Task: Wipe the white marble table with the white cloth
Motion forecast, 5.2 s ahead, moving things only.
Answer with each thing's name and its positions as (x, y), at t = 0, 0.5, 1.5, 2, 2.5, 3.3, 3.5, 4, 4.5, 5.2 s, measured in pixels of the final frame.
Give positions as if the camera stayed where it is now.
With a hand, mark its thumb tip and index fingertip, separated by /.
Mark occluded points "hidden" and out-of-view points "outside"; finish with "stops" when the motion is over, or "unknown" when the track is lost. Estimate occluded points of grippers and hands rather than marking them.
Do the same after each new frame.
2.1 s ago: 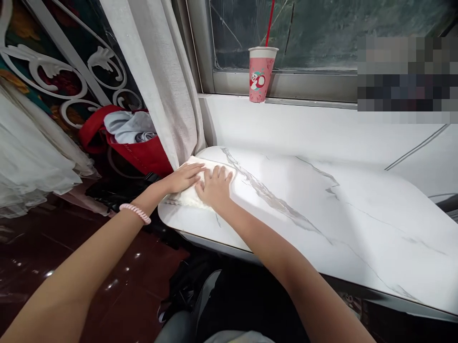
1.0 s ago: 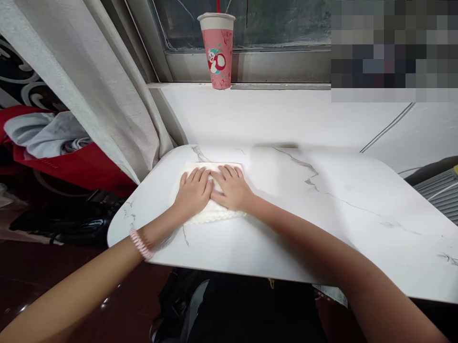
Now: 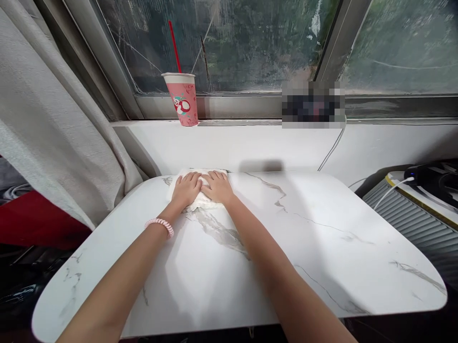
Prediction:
white cloth: (201, 189) (215, 198) (224, 282) (228, 236) (243, 190) (267, 215) (293, 255) (298, 245) (269, 186) (287, 211)
left hand: (199, 180)/(202, 175) (214, 191)/(215, 183) (228, 277)/(229, 242) (231, 228)/(227, 210) (244, 182)/(241, 174) (269, 210)/(263, 194) (296, 270)/(290, 230) (298, 244)/(295, 220) (266, 178)/(266, 172) (284, 205)/(282, 191)
right hand: (202, 185)/(201, 177) (219, 197)/(217, 185) (234, 277)/(224, 243) (235, 227)/(227, 210) (247, 181)/(242, 174) (271, 208)/(263, 192) (300, 253)/(287, 221) (304, 231)/(289, 211) (272, 176)/(267, 169) (292, 200)/(285, 186)

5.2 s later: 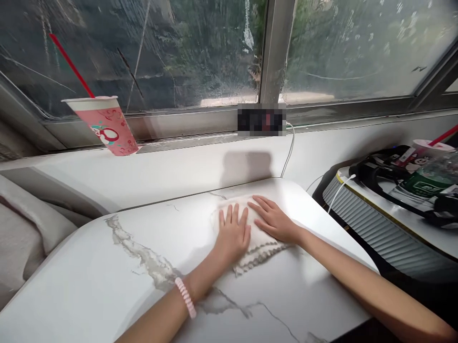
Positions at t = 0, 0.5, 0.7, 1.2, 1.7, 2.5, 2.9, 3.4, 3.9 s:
white cloth: (252, 233) (315, 312) (306, 299) (269, 212) (269, 199) (341, 284) (332, 273) (276, 205) (265, 200)
left hand: (248, 227)/(247, 210) (332, 324)/(307, 276) (316, 296)/(296, 256) (271, 207)/(264, 194) (270, 195)/(266, 184) (351, 286)/(332, 249) (341, 273)/(325, 240) (279, 201)/(274, 189) (268, 194)/(265, 184)
right hand: (255, 221)/(247, 205) (325, 293)/(305, 262) (301, 267)/(288, 245) (268, 195)/(261, 189) (269, 186)/(264, 180) (340, 261)/(324, 237) (328, 247)/(314, 228) (277, 191)/(271, 185) (267, 186)/(263, 180)

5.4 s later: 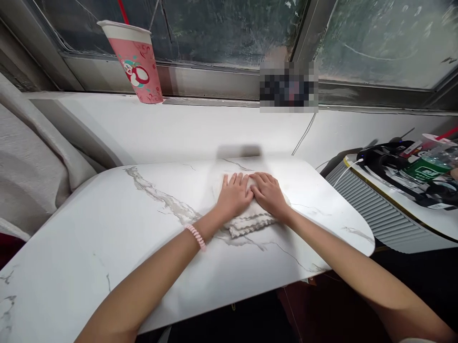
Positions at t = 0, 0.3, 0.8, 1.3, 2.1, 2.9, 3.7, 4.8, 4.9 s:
white cloth: (248, 201) (240, 181) (225, 174) (218, 189) (218, 270) (191, 193) (157, 182) (89, 314) (83, 310)
left hand: (251, 189)/(247, 177) (242, 168)/(242, 161) (226, 162)/(228, 155) (218, 177)/(220, 168) (219, 249)/(222, 225) (187, 179)/(190, 170) (151, 169)/(155, 162) (86, 283)/(107, 250) (80, 276)/(100, 246)
right hand: (254, 185)/(248, 177) (245, 166)/(241, 161) (231, 160)/(228, 156) (223, 175)/(221, 167) (225, 247)/(219, 224) (195, 181)/(194, 171) (157, 170)/(161, 166) (86, 299)/(103, 257) (80, 290)/(92, 252)

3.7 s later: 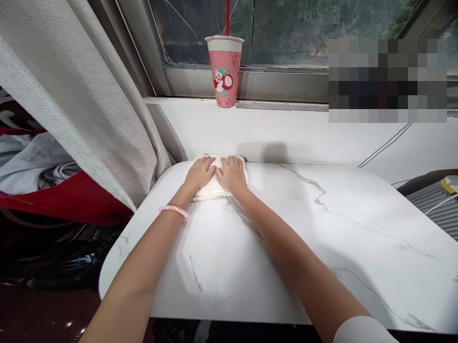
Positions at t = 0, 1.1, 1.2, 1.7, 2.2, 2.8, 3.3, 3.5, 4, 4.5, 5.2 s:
white cloth: (217, 178) (181, 285) (176, 280) (189, 209) (200, 178) (185, 181) (164, 236) (159, 267) (175, 228) (195, 183) (197, 175)
left hand: (214, 166)/(215, 160) (181, 259)/(188, 233) (175, 251)/(182, 228) (185, 190)/(193, 184) (196, 164)/(202, 160) (180, 168)/(188, 164) (159, 221)/(166, 207) (155, 246)/(164, 226) (169, 212)/(174, 202) (190, 171)/(195, 166) (195, 163)/(199, 158)
right hand: (220, 168)/(221, 164) (183, 273)/(189, 240) (178, 264)/(182, 234) (186, 199)/(190, 186) (200, 167)/(200, 163) (187, 171)/(185, 167) (166, 225)/(164, 212) (161, 254)/(162, 234) (176, 216)/(172, 206) (195, 174)/(193, 170) (200, 166)/(198, 163)

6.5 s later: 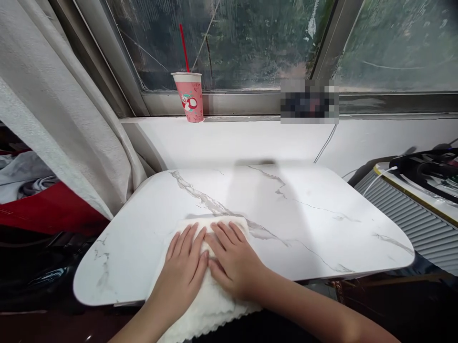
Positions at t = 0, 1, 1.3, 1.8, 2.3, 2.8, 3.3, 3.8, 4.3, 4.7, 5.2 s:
white cloth: (207, 276) (228, 194) (229, 183) (250, 179) (256, 198) (276, 253) (313, 259) (277, 191) (266, 176) (269, 178) (283, 188)
left hand: (205, 255)/(210, 227) (228, 182)/(229, 175) (228, 173)/(230, 167) (250, 170)/(249, 163) (255, 188)/(253, 178) (274, 234)/(269, 214) (314, 242)/(299, 217) (278, 179)/(276, 173) (267, 166)/(266, 160) (273, 166)/(268, 161) (286, 177)/(279, 169)
right hand: (210, 261)/(202, 237) (231, 178)/(227, 178) (231, 170)/(229, 169) (255, 166)/(251, 164) (260, 182)/(256, 180) (279, 226)/(271, 216) (311, 230)/(298, 219) (281, 176)/(277, 173) (274, 161)/(269, 160) (274, 164)/(269, 160) (286, 174)/(281, 167)

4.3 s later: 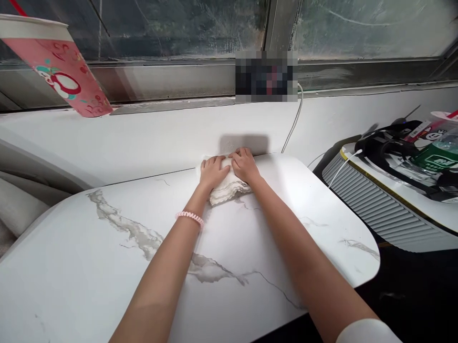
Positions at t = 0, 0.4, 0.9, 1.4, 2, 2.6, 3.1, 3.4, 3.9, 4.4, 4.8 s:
white cloth: (227, 178) (231, 180) (246, 193) (263, 239) (319, 254) (275, 183) (271, 172) (277, 185) (307, 275) (270, 255) (231, 192)
left hand: (226, 166)/(225, 158) (232, 166)/(228, 158) (247, 181)/(239, 170) (271, 219)/(262, 197) (331, 245)/(315, 215) (281, 174)/(275, 163) (278, 162)/(275, 155) (283, 176)/(278, 165) (322, 273)/(304, 236) (272, 244)/(270, 213) (230, 186)/(229, 171)
right hand: (234, 159)/(229, 158) (234, 163)/(229, 158) (247, 177)/(242, 166) (269, 212)/(260, 195) (319, 226)/(305, 209) (277, 166)/(270, 161) (277, 156)/(273, 151) (280, 169)/(275, 161) (311, 250)/(294, 226) (271, 228)/(263, 211) (231, 179)/(227, 172)

